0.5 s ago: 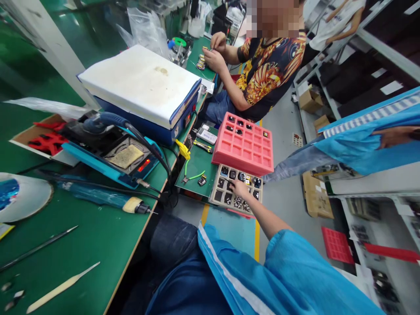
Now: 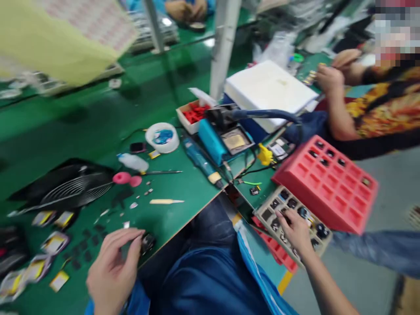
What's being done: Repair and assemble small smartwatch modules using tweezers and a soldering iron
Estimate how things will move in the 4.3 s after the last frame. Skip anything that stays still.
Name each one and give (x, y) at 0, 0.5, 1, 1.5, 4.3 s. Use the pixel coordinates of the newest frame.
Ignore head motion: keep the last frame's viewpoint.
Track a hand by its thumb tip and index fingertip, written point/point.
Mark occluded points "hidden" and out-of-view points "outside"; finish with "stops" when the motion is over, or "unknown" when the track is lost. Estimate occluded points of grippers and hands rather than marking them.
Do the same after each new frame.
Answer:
black smartwatch module with yellow battery: (147, 244) (138, 253) (139, 248) (138, 252) hidden
black tweezers: hidden (157, 241) (151, 248) (143, 255) (145, 227)
soldering iron with dark blue handle: (245, 114) (245, 114) (245, 114) (245, 114) (218, 190)
left hand: (135, 242)/(137, 240) (137, 264)/(130, 263) (147, 258)/(140, 250) (134, 269)/(142, 257) unknown
right hand: (273, 209)/(280, 223) (166, 237)/(159, 243) (156, 246)/(149, 250) (148, 251)/(140, 257) (193, 195)/(188, 186)

